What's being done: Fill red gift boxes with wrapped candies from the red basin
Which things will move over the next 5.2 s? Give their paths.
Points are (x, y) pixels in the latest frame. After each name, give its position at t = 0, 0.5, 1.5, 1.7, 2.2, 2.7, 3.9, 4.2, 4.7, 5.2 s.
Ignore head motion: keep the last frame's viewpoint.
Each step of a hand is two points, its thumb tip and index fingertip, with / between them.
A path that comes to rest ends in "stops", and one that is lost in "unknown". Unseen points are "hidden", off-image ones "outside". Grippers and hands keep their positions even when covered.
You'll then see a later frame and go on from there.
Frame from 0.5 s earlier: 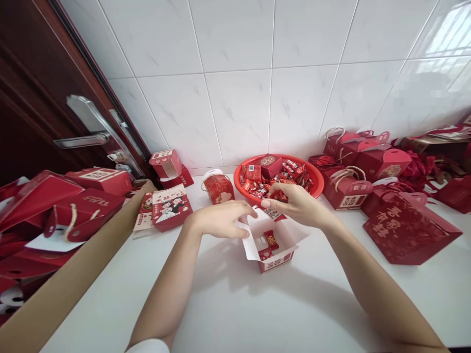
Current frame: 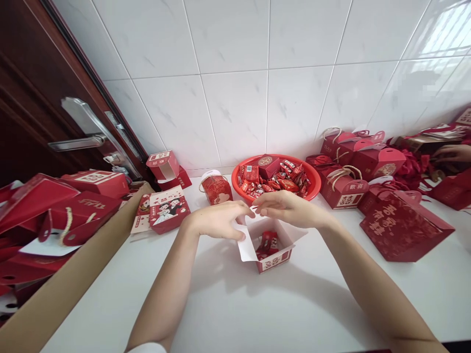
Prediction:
small red gift box with white lining: (271, 245) (268, 244) (268, 247) (266, 240) (282, 252) (422, 131) (317, 143) stops
left hand: (242, 237)/(253, 218) (247, 246)/(255, 220) (276, 224)/(256, 236) (273, 241)/(259, 238) (283, 238)/(267, 238) (280, 223)/(272, 225) (283, 252)/(283, 250) (273, 242)/(277, 238) (168, 186)/(165, 181) (167, 170)/(168, 166)
right hand: (262, 211)/(254, 211) (290, 232)/(304, 226) (279, 244)/(288, 233) (276, 232)/(281, 222) (281, 263)/(276, 230) (401, 126)/(424, 110) (312, 127)/(325, 115) (298, 140)/(299, 137) (290, 169)/(288, 173) (299, 169)/(295, 171)

